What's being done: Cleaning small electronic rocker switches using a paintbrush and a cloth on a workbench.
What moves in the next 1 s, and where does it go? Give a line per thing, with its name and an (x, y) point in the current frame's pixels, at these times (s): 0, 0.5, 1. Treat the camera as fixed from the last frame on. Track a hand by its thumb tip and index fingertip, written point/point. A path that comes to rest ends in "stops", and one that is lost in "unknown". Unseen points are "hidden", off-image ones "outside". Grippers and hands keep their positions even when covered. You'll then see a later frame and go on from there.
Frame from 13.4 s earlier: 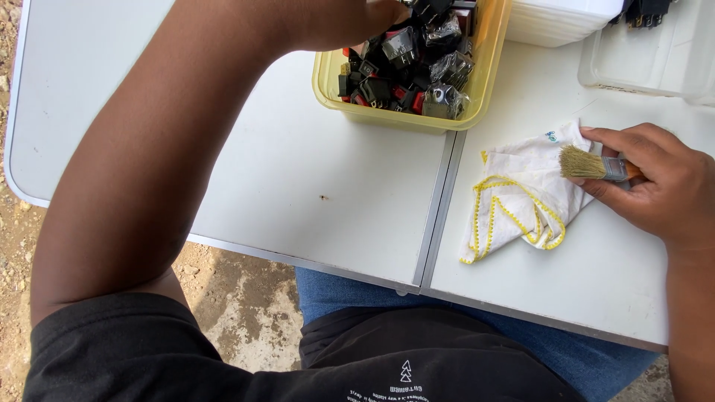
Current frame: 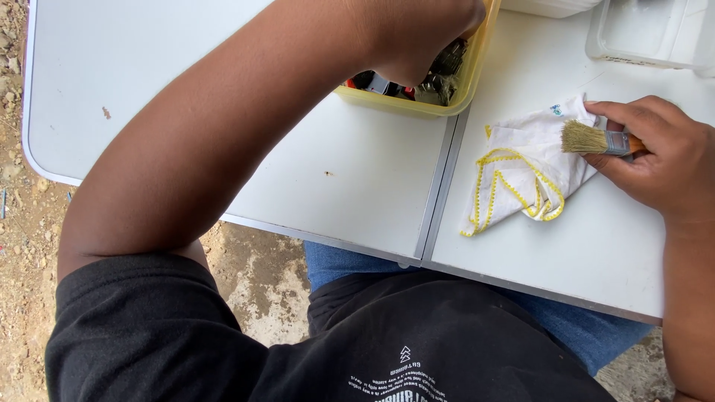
left hand: (397, 55)/(433, 41) (437, 50)/(424, 35) unknown

